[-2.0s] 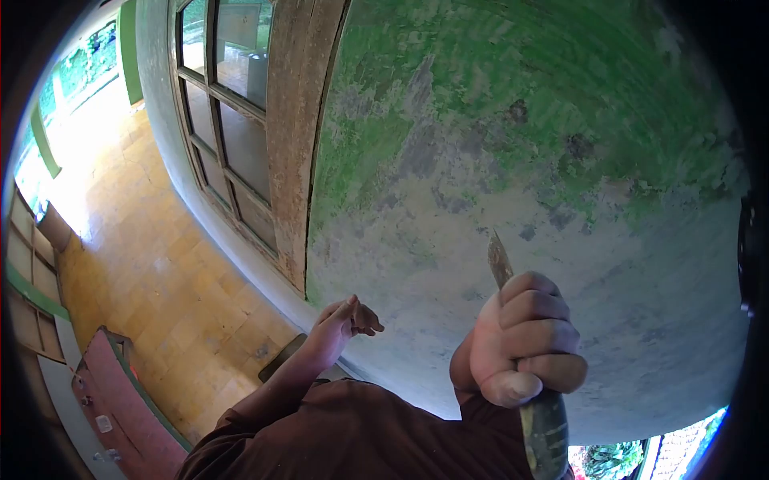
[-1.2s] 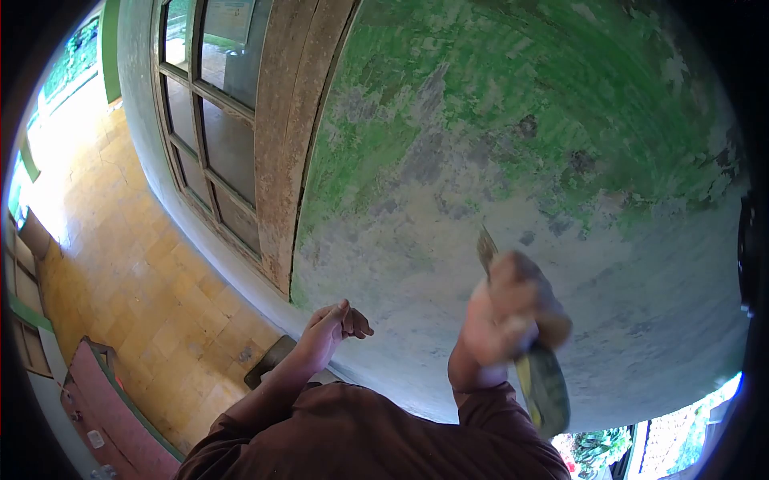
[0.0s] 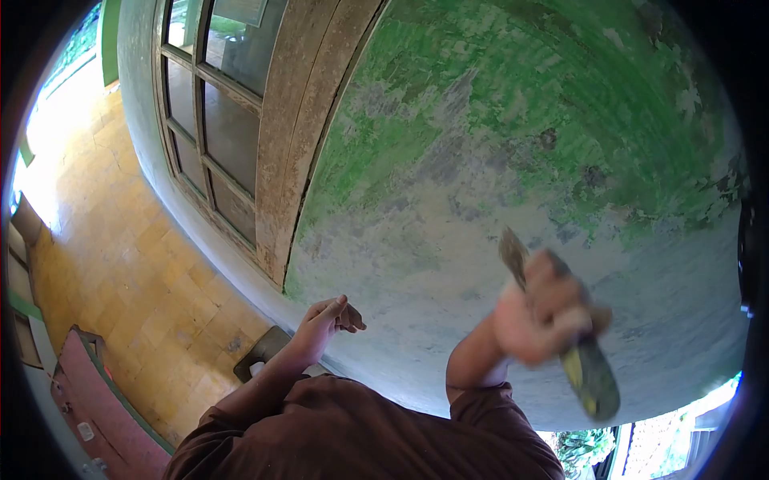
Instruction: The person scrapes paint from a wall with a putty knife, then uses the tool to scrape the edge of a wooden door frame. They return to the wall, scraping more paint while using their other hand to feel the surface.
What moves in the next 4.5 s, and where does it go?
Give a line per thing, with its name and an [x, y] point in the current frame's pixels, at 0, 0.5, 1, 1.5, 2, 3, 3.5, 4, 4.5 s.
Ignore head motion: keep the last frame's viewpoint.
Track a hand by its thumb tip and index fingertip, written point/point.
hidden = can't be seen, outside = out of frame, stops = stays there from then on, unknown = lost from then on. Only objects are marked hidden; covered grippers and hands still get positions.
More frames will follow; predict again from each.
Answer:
putty knife with black and yellow handle: [562, 326] [556, 334] [539, 337] [537, 315] [539, 293] [536, 335] [544, 319] [542, 293] [540, 292]
left hand: [341, 296]/[344, 323] [332, 297]/[335, 323] [311, 293]/[310, 320] [286, 282]/[287, 308] [284, 278]/[284, 303] [269, 272]/[270, 295] unknown
right hand: [566, 290]/[551, 302] [562, 298]/[549, 309] [547, 305]/[528, 314] [555, 303]/[533, 308] [549, 276]/[540, 286] [550, 317]/[531, 327] [563, 309]/[535, 311] [558, 289]/[529, 289] [557, 296]/[530, 291]

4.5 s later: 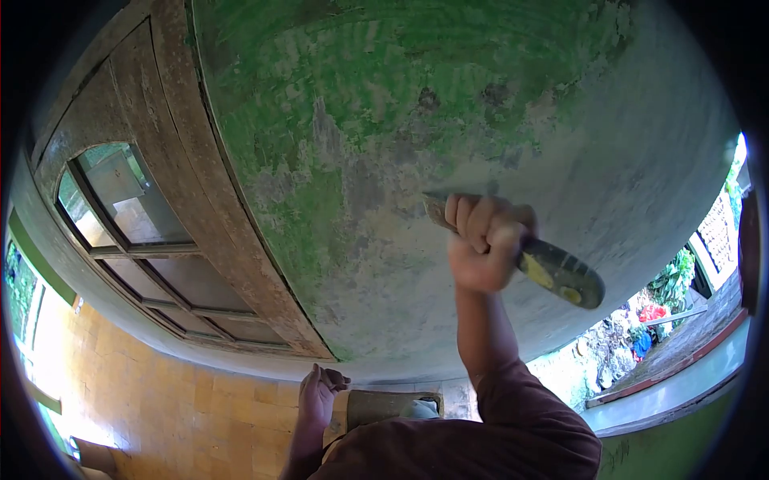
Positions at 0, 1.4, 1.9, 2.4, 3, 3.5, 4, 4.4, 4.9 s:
putty knife with black and yellow handle: [517, 247] [512, 251] [543, 280] [529, 272] [526, 286] [380, 391] [442, 366] [484, 343] [648, 271]
left hand: [311, 366]/[326, 383] [304, 371]/[318, 387] [301, 373]/[316, 387] [300, 372]/[316, 386] [302, 372]/[316, 385] [349, 369]/[369, 369] [419, 343]/[431, 343] [461, 327]/[469, 333] [470, 306]/[479, 312]
right hand: [533, 242]/[509, 249] [540, 246]/[509, 252] [562, 261]/[526, 267] [553, 261]/[520, 262] [537, 278]/[506, 279] [357, 392]/[363, 383] [424, 375]/[429, 338] [468, 356]/[483, 332] [651, 277]/[632, 271]

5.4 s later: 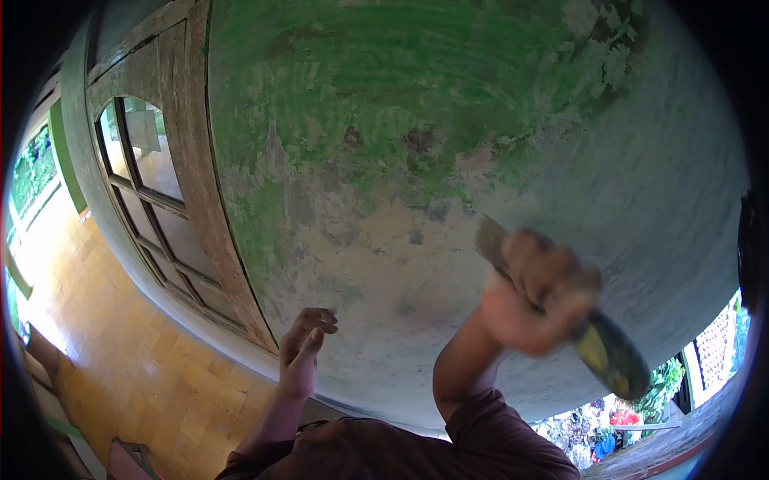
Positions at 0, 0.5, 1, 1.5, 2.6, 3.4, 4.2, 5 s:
putty knife with black and yellow handle: [565, 310] [577, 325] [572, 294] [562, 276] [556, 270] [532, 254] [547, 282] [560, 322]
left hand: [320, 332]/[332, 335] [348, 276]/[350, 255] unknown
right hand: [591, 310]/[554, 307] [611, 316]/[569, 312] [607, 277]/[566, 285] [601, 275]/[560, 278] [595, 277]/[553, 283] [579, 264]/[533, 270] [600, 315]/[556, 311] [599, 334]/[558, 326]

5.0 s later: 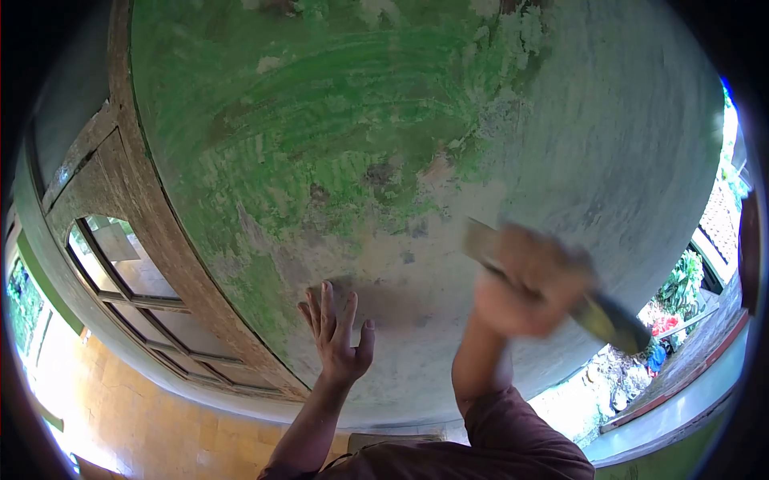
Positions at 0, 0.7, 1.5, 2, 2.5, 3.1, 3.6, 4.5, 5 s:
putty knife with black and yellow handle: [559, 288] [556, 292] [550, 280] [544, 277] [538, 274] [541, 269] [536, 277] [512, 302] [458, 349]
right hand: [596, 285]/[558, 292] [576, 276]/[540, 283] [583, 281]/[548, 285] [552, 262]/[523, 270] [569, 274]/[532, 277] [563, 265]/[530, 272] [559, 268]/[523, 274] [505, 294]/[471, 298] [423, 357]/[434, 350]

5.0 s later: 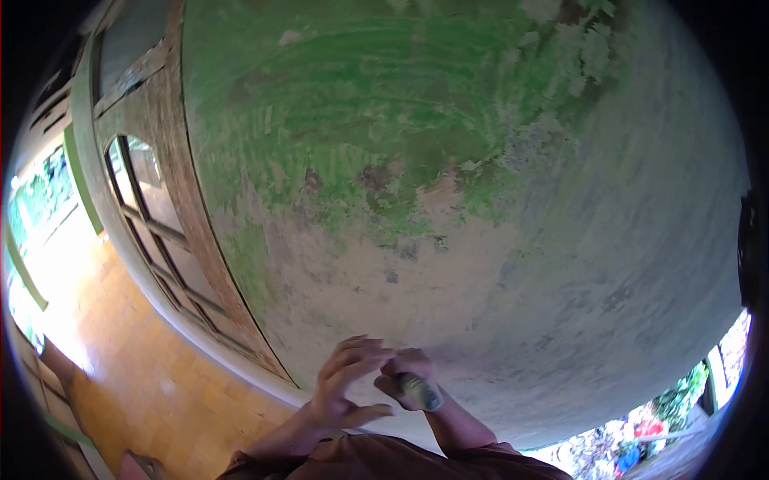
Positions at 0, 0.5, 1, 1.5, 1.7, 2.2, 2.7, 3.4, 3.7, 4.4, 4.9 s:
putty knife with black and yellow handle: [416, 389] [280, 344] [340, 288] [326, 294] [310, 301] [314, 309] [310, 317] [315, 313] [313, 308] [278, 296] [272, 299]
left hand: [388, 389]/[380, 358] [255, 375]/[286, 330] [252, 279]/[310, 306] [280, 276]/[309, 306] [263, 278]/[297, 305] [263, 305]/[302, 323] [276, 310]/[309, 326] [283, 311]/[310, 325] [275, 301]/[303, 318] [218, 308]/[252, 321] [211, 300]/[243, 320]
right hand: [377, 381]/[391, 379] [426, 387]/[383, 355] [406, 416]/[381, 388] [400, 419]/[382, 389] [401, 419]/[381, 389] [401, 420]/[381, 389] [397, 420]/[381, 391] [394, 420]/[380, 391] [393, 420]/[380, 392] stops

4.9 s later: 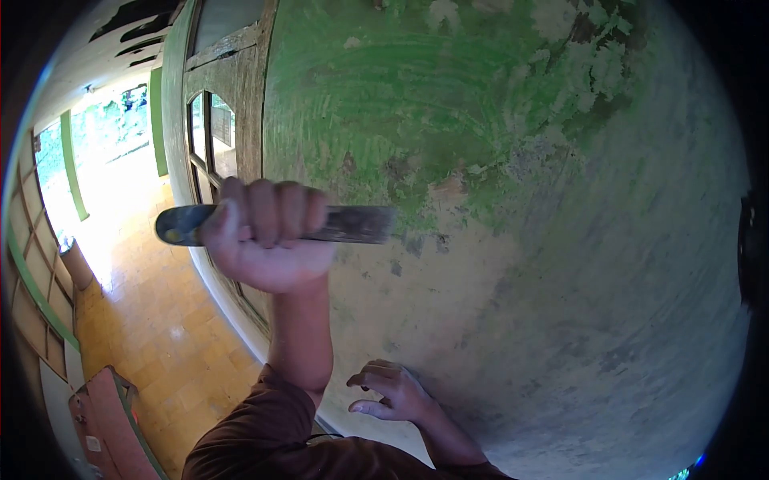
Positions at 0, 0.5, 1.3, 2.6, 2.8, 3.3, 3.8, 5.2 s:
putty knife with black and yellow handle: [273, 223] [272, 219] [277, 229] [277, 220] [272, 222] [284, 226] [342, 375] [454, 280]
left hand: [228, 204]/[245, 231] [237, 197]/[252, 225] [240, 205]/[258, 232] [262, 197]/[277, 222] [240, 197]/[256, 224] [276, 211]/[294, 244] [358, 410]/[388, 371] [381, 336]/[366, 281]
right hand: [351, 409]/[355, 384] [349, 408]/[353, 383] [348, 408]/[352, 384] [345, 404]/[352, 387] [346, 403]/[353, 387] [345, 397]/[352, 384] [356, 400]/[373, 363] [501, 282]/[454, 293]

